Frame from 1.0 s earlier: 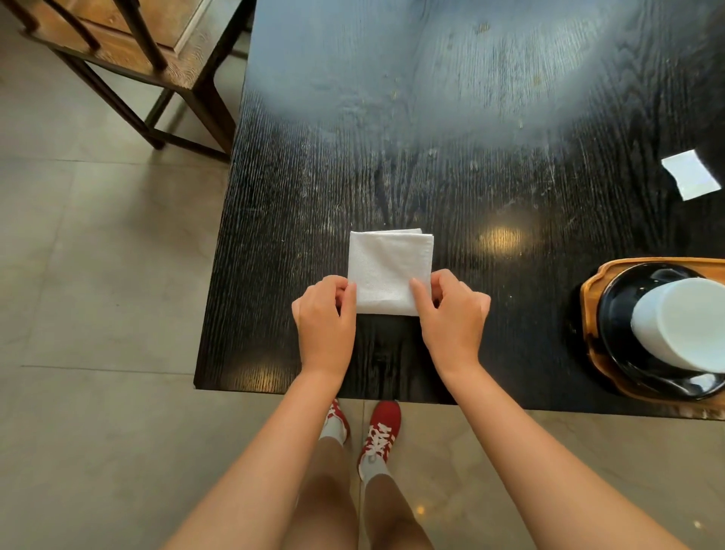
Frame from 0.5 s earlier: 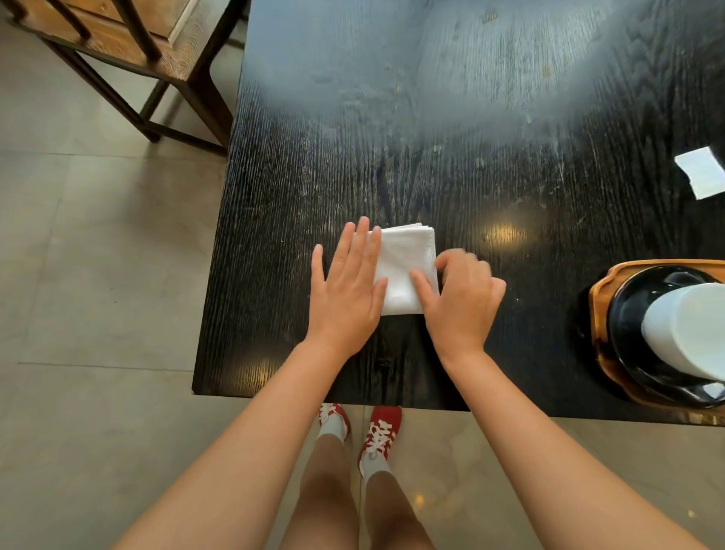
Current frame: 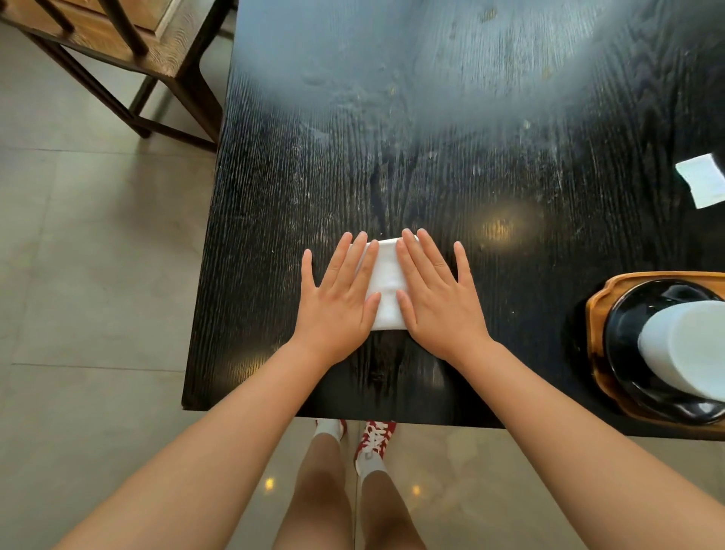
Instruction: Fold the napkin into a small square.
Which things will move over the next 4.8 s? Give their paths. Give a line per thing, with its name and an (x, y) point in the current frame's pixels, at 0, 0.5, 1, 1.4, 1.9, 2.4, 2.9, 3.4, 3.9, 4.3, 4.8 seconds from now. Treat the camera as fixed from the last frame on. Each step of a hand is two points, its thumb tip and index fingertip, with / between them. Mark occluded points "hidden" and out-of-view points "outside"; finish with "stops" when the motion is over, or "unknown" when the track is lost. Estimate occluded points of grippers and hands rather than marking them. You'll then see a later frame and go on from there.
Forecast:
white folded napkin: (387, 284) (377, 284) (380, 346) (393, 356) (436, 355) (511, 388) (657, 525) outside outside outside (705, 316)
left hand: (374, 289)/(366, 241) (346, 267)/(324, 249) (380, 316)/(376, 321) (380, 342)/(383, 344) (413, 398)/(430, 388) (476, 460)/(498, 480) outside outside outside outside outside
right hand: (400, 288)/(405, 241) (398, 289)/(406, 241) (402, 356)/(392, 303) (442, 374)/(433, 327) (499, 394)/(482, 379) (677, 549)/outside outside outside outside outside outside

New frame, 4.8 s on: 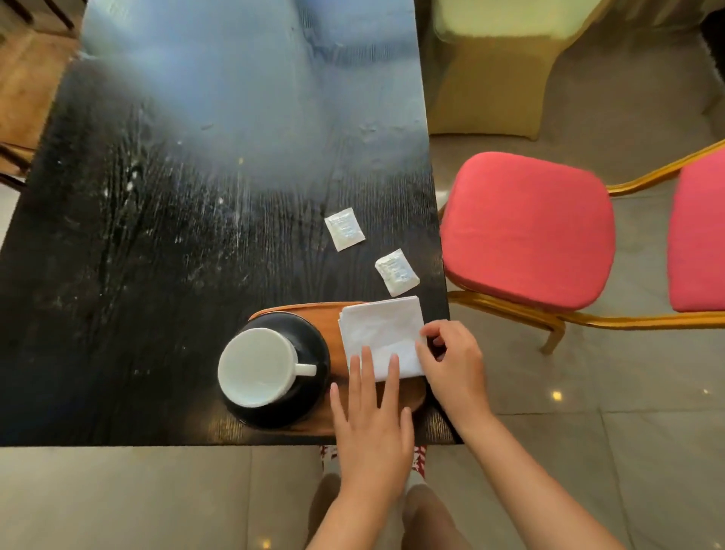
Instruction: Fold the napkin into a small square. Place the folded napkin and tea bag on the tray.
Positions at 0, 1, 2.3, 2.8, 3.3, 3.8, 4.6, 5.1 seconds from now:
white folded napkin: (383, 337) (369, 342) stops
small tea bag packet: (344, 229) (344, 229) (358, 236) (367, 267) (374, 288) (357, 360) (340, 426) (362, 414)
small tea bag packet: (397, 272) (397, 272) (396, 233) (374, 260) (404, 267) (392, 355) (361, 428) (381, 413)
left hand: (409, 419)/(395, 363) (383, 398)/(369, 360) (362, 251)/(365, 234) (354, 272)/(364, 261) (360, 291)/(372, 293) (333, 368)/(351, 356) (322, 420)/(333, 415) (342, 416)/(343, 401)
right hand: (421, 341)/(419, 330) (404, 333)/(398, 312) (404, 240)/(404, 235) (374, 268)/(380, 265) (417, 289)/(408, 284) (402, 352)/(391, 343) (368, 430)/(364, 422) (389, 410)/(382, 412)

